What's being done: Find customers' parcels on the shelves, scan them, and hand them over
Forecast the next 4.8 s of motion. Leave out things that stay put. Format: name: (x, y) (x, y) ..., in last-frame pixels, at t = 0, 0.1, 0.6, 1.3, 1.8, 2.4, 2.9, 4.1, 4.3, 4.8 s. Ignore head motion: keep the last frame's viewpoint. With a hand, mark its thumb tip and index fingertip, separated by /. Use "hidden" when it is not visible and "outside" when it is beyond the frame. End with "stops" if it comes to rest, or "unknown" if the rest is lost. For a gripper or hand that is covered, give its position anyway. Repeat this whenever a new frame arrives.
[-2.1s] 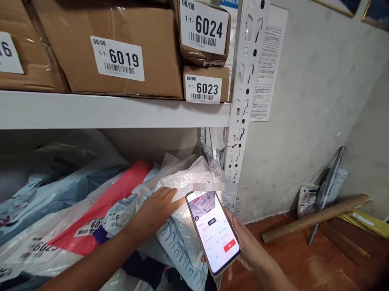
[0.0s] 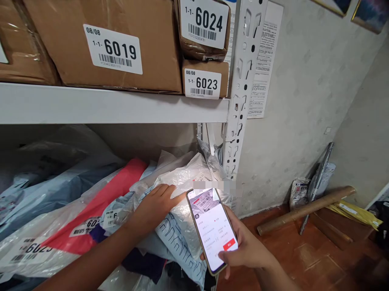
smartphone: (212, 229) (213, 229) (213, 230) (219, 230) (250, 229) (219, 283) outside outside outside outside
glossy white padded parcel: (184, 186) (184, 186) (184, 186) (188, 188) (191, 189) (201, 189) stops
light blue mailer with outline lettering: (176, 242) (176, 242) (177, 241) (182, 242) (194, 240) (190, 214) stops
left hand: (171, 199)/(179, 200) (171, 200)/(178, 201) (171, 200)/(177, 202) (178, 235)/(198, 217) (186, 238)/(210, 223) (197, 284)/(208, 269) outside outside outside outside
right hand: (217, 260)/(212, 207) (217, 263)/(212, 208) (218, 266)/(213, 208) (227, 259)/(221, 208) (272, 252)/(250, 215) outside/(226, 270) outside unknown

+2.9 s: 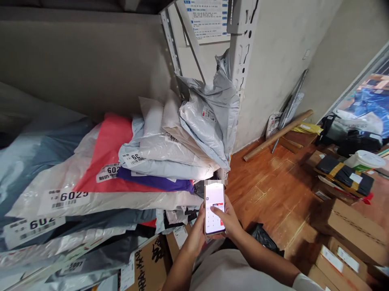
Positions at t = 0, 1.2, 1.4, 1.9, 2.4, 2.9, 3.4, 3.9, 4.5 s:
smartphone: (215, 208) (210, 212) (210, 213) (210, 214) (210, 213) (218, 217) (231, 208) (248, 206) (246, 210)
white plastic mailer with red-marked label: hidden hidden hidden hidden hidden (178, 215) (196, 194) (200, 194) (200, 191)
left hand: (205, 207)/(207, 198) (198, 214)/(202, 204) (199, 215)/(200, 204) (201, 235)/(200, 204) (200, 234)/(201, 203) (186, 219)/(183, 212) (203, 196)/(196, 189) (205, 202)/(196, 189) (210, 192)/(196, 188)

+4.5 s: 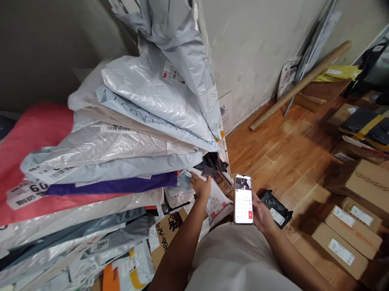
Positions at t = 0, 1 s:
smartphone: (243, 200) (229, 196)
left hand: (206, 177)/(190, 173) (185, 181)/(178, 179)
right hand: (252, 202)/(245, 186) (236, 194)/(226, 189)

